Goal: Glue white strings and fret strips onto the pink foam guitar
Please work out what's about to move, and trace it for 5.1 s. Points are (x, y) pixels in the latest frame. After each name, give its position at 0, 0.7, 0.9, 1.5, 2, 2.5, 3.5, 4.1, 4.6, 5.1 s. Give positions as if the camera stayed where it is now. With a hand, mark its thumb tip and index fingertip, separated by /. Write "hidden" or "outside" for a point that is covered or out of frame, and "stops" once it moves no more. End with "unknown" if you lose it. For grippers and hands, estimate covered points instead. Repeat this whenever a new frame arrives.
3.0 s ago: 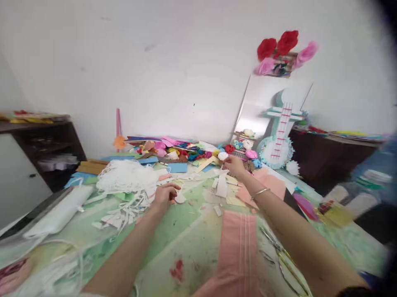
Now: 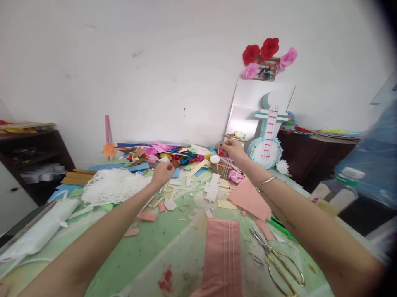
pink foam guitar: (220, 289) (220, 289) (220, 289) (220, 289) (220, 289) (220, 289) (220, 289) (220, 289) (220, 289) outside
white string: (197, 154) (209, 162) (214, 155) (262, 217) outside outside outside outside outside outside
left hand: (177, 171)/(176, 171) (203, 186)/(199, 186) (207, 177)/(204, 162) (204, 182)/(201, 186) (227, 228)/(222, 222) (225, 230)/(234, 226) (236, 237)/(238, 236) (221, 225)/(219, 220) (222, 228)/(220, 224) (223, 222)/(220, 220)

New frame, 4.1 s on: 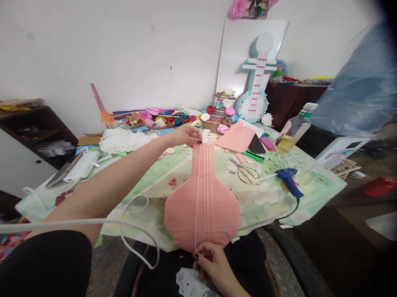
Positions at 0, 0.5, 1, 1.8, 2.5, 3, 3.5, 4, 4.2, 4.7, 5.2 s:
white string: (197, 200) (200, 201) (200, 193) (201, 182) (199, 187) (199, 187) (199, 189) stops
left hand: (202, 144)/(201, 142) (202, 144)/(202, 143) (203, 141)/(202, 142) (202, 141)/(202, 141) (200, 149)/(200, 146) (199, 148)/(198, 145) (197, 147)/(196, 144) (197, 146)/(195, 144) (196, 145)/(194, 144) (200, 150)/(196, 145) (201, 154)/(200, 151)

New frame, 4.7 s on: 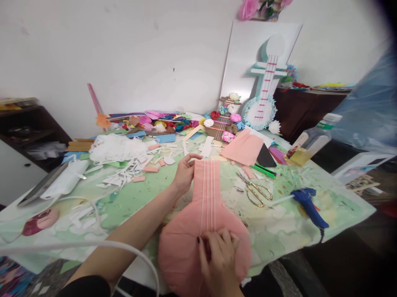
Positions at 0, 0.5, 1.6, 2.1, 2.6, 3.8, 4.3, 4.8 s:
pink foam guitar: (205, 224) (206, 224) (206, 223) (206, 224) (206, 226) (209, 236) (215, 267) (221, 279)
white string: (201, 223) (202, 222) (204, 222) (203, 222) (203, 225) (205, 234) (208, 261) (215, 272)
blue hot glue gun: (309, 205) (309, 205) (309, 205) (309, 205) (309, 205) (306, 200) (308, 198) outside
left hand: (204, 166)/(200, 160) (206, 171)/(205, 167) (198, 170)/(204, 168) (209, 174)/(209, 170) (210, 174)/(209, 174) (211, 182)/(209, 181) (213, 205)/(210, 205) (221, 214)/(218, 211)
right hand: (206, 237)/(201, 242) (206, 239)/(201, 245) (208, 240)/(203, 246) (207, 239)/(203, 244) (206, 242)/(204, 247) (300, 200)/(323, 201) (304, 201)/(307, 209) (395, 217)/(360, 216)

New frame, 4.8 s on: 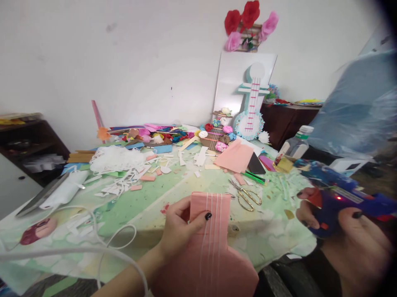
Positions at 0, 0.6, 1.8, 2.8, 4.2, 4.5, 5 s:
pink foam guitar: (207, 268) (210, 264) (211, 279) (209, 272) (205, 282) stops
white string: (202, 262) (205, 260) (208, 275) (206, 267) (199, 282) stops
blue hot glue gun: (340, 202) (283, 198) (241, 169) (304, 192) (290, 247) (288, 247) (284, 244)
left hand: (208, 213)/(207, 211) (214, 213)/(196, 192) (216, 217)/(216, 203) (214, 214)/(213, 193) (208, 222)/(213, 188) stops
right hand: (336, 205)/(316, 208) (244, 204)/(248, 201) (219, 192)/(222, 185) (259, 194)/(265, 194) (253, 240)/(243, 218) (252, 239)/(241, 214) (251, 238)/(239, 211)

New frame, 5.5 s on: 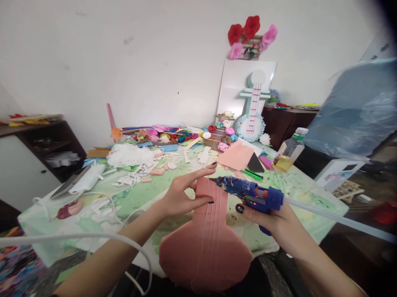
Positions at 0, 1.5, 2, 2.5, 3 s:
blue hot glue gun: (255, 196) (256, 200) (253, 196) (258, 202) (263, 204)
right hand: (236, 204)/(233, 188) (240, 209)/(239, 191) (239, 207)/(239, 191) (242, 210)/(240, 194) (247, 213)/(248, 193)

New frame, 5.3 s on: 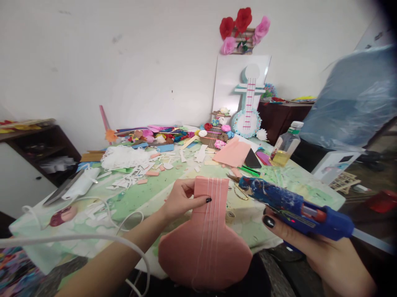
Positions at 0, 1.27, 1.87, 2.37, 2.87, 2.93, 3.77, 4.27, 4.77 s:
pink foam guitar: (207, 236) hidden (193, 169) stops
white string: (202, 236) hidden (201, 193) stops
blue hot glue gun: (295, 213) (338, 194) (230, 198) (228, 197) (226, 196) (226, 197) (229, 201) (228, 201) (230, 203)
right hand: (272, 223)/(272, 203) (299, 193)/(305, 188) (221, 204)/(222, 201) (218, 202)/(218, 199) (218, 203)/(217, 198) (218, 204)/(217, 198) (220, 208)/(220, 200) (219, 207)/(219, 199) (221, 210)/(222, 201)

